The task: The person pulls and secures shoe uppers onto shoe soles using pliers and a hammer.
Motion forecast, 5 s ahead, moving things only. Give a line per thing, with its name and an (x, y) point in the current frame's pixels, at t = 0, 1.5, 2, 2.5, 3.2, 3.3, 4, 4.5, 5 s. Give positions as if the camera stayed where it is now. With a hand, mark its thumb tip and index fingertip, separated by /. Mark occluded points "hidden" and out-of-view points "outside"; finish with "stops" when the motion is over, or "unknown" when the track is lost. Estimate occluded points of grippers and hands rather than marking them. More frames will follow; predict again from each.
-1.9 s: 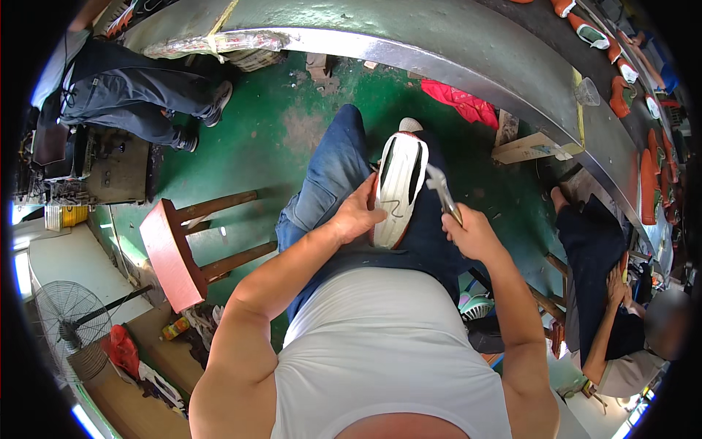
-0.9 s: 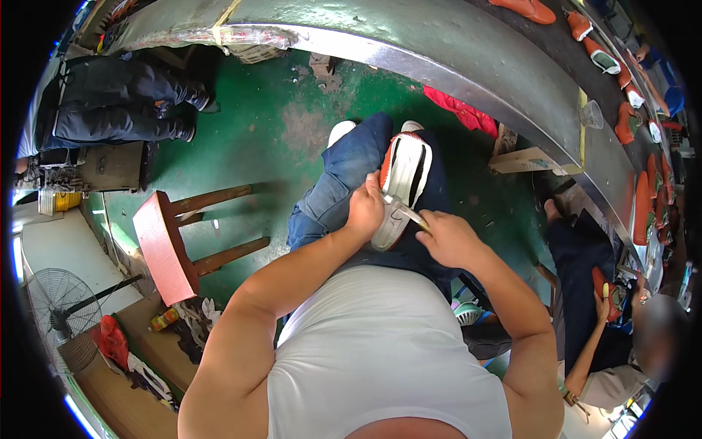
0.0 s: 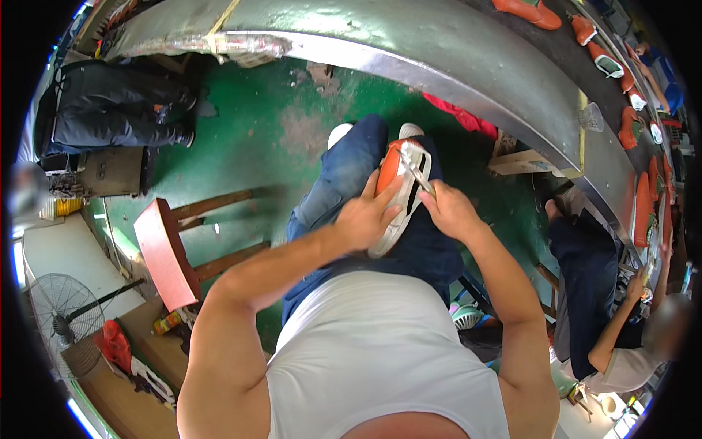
metal lasting pliers: (418, 175) (414, 212) (414, 207) (439, 219) (436, 174) (428, 189) (411, 233) (411, 261) (441, 227)
orange shoe with white insole: (398, 194) (402, 204) (396, 204) (398, 206) (400, 210) (399, 208) (396, 207) (403, 206) (402, 205)
left hand: (392, 216)/(396, 179) (388, 193)/(378, 201) (394, 175)/(403, 173) (414, 184)/(409, 174) (419, 195)/(407, 180) (418, 194)/(406, 178) (415, 192)/(404, 181) (405, 218)/(389, 176) (399, 214)/(387, 178)
right hand: (423, 192)/(435, 193) (424, 242)/(422, 234) (419, 231)/(426, 230) (445, 239)/(431, 242) (441, 202)/(447, 215) (436, 203)/(446, 214) (427, 254)/(429, 239) (435, 278)/(434, 265) (446, 256)/(440, 256)

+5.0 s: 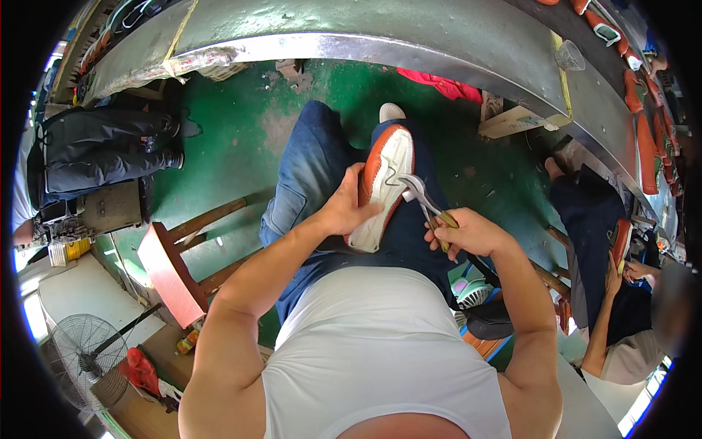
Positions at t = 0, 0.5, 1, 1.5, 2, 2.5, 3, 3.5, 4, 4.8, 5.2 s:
metal lasting pliers: (426, 203) (417, 189) (407, 192) (415, 184) (412, 176) (412, 197) (428, 156) outside outside outside outside
orange shoe with white insole: (382, 187) (379, 191) (376, 189) (378, 189) (379, 190) (378, 191) (376, 190) outside outside outside outside
left hand: (379, 197)/(363, 162) (378, 166)/(375, 157) (371, 156)/(378, 156) (375, 158)/(379, 158) (375, 158)/(380, 159) (390, 158)/(390, 160) (389, 197)/(376, 164) outside (270, 12)/outside outside outside
right hand: (434, 234)/(430, 234) (427, 204)/(418, 213) (407, 212)/(410, 220) (432, 206)/(420, 210) (429, 193)/(421, 204) (413, 219)/(406, 224) (435, 172)/(439, 184) outside outside outside outside

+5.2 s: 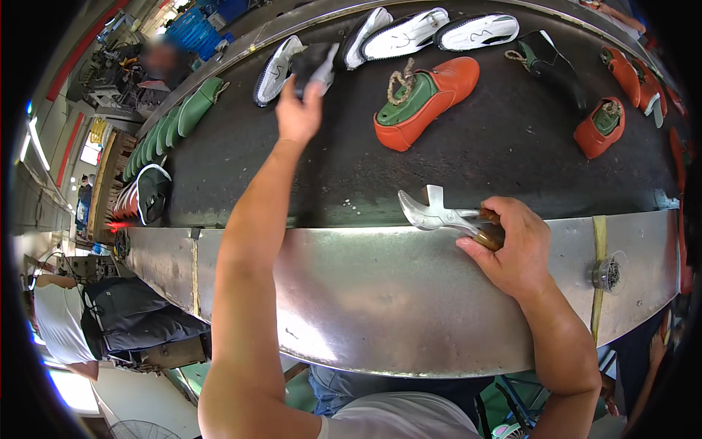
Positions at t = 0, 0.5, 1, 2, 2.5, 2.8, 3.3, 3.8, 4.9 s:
metal lasting pliers: (452, 219) (453, 227) (452, 194) (393, 401) (420, 397) (419, 404) (420, 402) (417, 398) (419, 419)
black shoe with white insole: (314, 69) (312, 69) (264, 284) (392, 413) (394, 408) (398, 409) (399, 409) (406, 402) (417, 393)
black shoe with white insole: (278, 69) (282, 62) (220, 267) (226, 425) stops
left hand: (321, 84)/(300, 77) (291, 83)/(274, 95) (227, 332)/(214, 311) (384, 412)/(378, 384) (379, 400)/(378, 378) (384, 399)/(385, 377) (389, 401)/(393, 379) (398, 397)/(394, 373) (403, 421)/(391, 389)
right hand: (462, 243)/(491, 207) (463, 249)/(488, 213) (455, 221)/(479, 193) (403, 413)/(397, 402) (415, 417)/(421, 409) (421, 427)/(419, 416) (427, 417)/(433, 408) (417, 417)/(431, 411) (440, 427)/(441, 417)

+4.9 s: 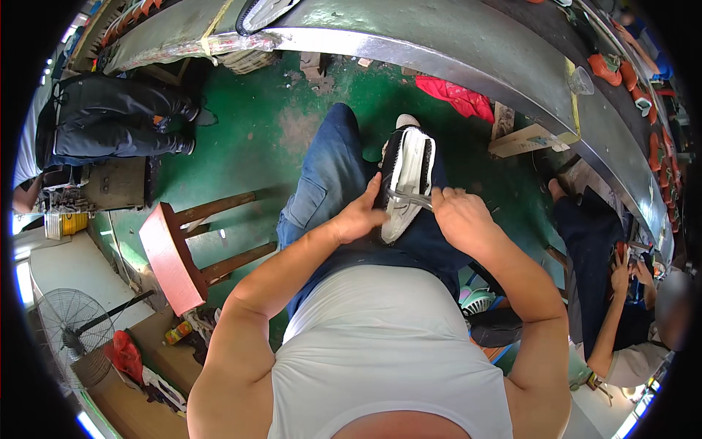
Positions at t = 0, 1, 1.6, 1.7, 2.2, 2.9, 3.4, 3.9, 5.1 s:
metal lasting pliers: (414, 200) (423, 161) (449, 187) (456, 187) (426, 201) (422, 197) (432, 192) (433, 152) (441, 206)
black shoe with white insole: (406, 182) (401, 170) (394, 147) (386, 139) (396, 186) (400, 188) (397, 186) (398, 186) (424, 12)
left hand: (391, 208)/(377, 173) (392, 189)/(400, 163) (367, 184)/(365, 122) (385, 156)/(375, 99) (388, 202)/(376, 197) (393, 188)/(387, 162) (389, 185)/(399, 160) (397, 191)/(400, 158) (393, 74)/(374, 22)
right hand: (438, 215)/(439, 200) (429, 171)/(436, 169) (437, 212)/(438, 204) (443, 211)/(443, 203) (438, 226)/(436, 202) (430, 219)/(432, 200) (431, 206)/(426, 216) (435, 167)/(433, 179) (443, 225)/(446, 229)

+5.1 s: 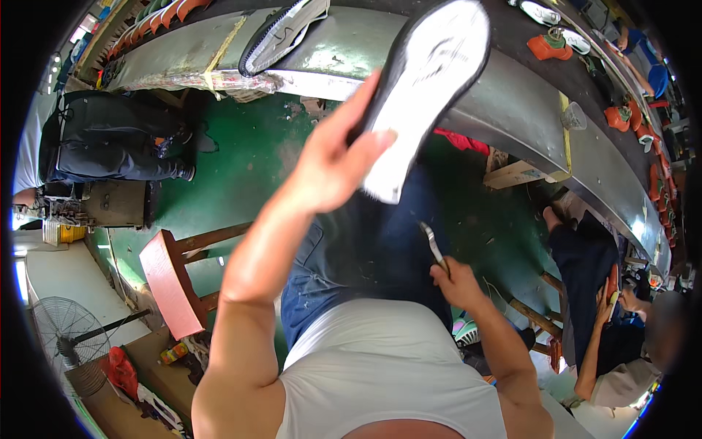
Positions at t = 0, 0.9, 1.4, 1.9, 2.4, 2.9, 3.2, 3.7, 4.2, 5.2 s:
metal lasting pliers: (434, 248) (430, 247) (439, 246) (513, 106) (515, 97) (519, 97) (429, 214) (449, 180) (377, 185) (406, 210)
black shoe with white insole: (422, 93) (413, 29) (464, 44) outside (459, 10) stops
black shoe with white insole: (283, 34) (283, 34) (283, 34) (283, 34) (281, 28) (361, 199) (373, 222) (372, 224) (387, 227) (379, 224)
left hand: (391, 135)/(374, 77) (378, 56)/(365, 32) (416, 68)/(390, 17) (453, 13)/outside (310, 9)/(292, 4) (360, 159)/(355, 129) (379, 188)/(381, 160) (374, 186)/(375, 167) (400, 198)/(401, 172) (382, 191)/(386, 171)
right hand: (436, 266)/(439, 269) (428, 268)/(433, 268) (437, 265)/(445, 265) (520, 127)/(533, 114) (522, 120)/(536, 109) (521, 121)/(532, 108) (429, 236)/(425, 231) (424, 205)/(420, 199) (410, 195)/(406, 171) (407, 232)/(411, 223)

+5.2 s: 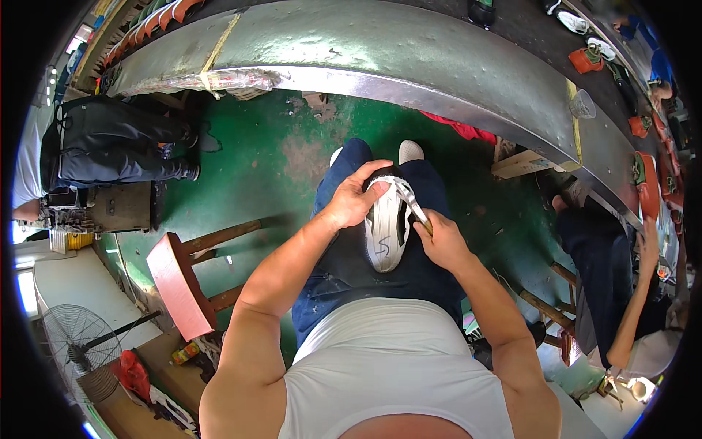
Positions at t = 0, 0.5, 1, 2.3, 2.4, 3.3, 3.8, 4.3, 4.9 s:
metal lasting pliers: (414, 204) (442, 189) (425, 157) (448, 194) (448, 210) (421, 220) (429, 213) (413, 234) (443, 239)
black shoe with white insole: (386, 221) (397, 219) (411, 223) (400, 224) (401, 226) (406, 219) (408, 221) (406, 222) (395, 231)
left hand: (388, 185)/(392, 165) (399, 186)/(403, 164) (401, 220)/(399, 188) (382, 222)/(391, 212) (382, 239)/(391, 208) (387, 215)/(389, 196) (403, 231)/(413, 205) (389, 261)/(380, 213) (391, 176)/(398, 190)
right hand: (416, 227)/(419, 218) (434, 221)/(437, 223) (428, 180)/(440, 167) (434, 221)/(451, 202) (443, 234)/(450, 220) (435, 242)/(439, 227) (432, 224)/(441, 223) (423, 251)/(429, 241) (448, 260)/(448, 241)

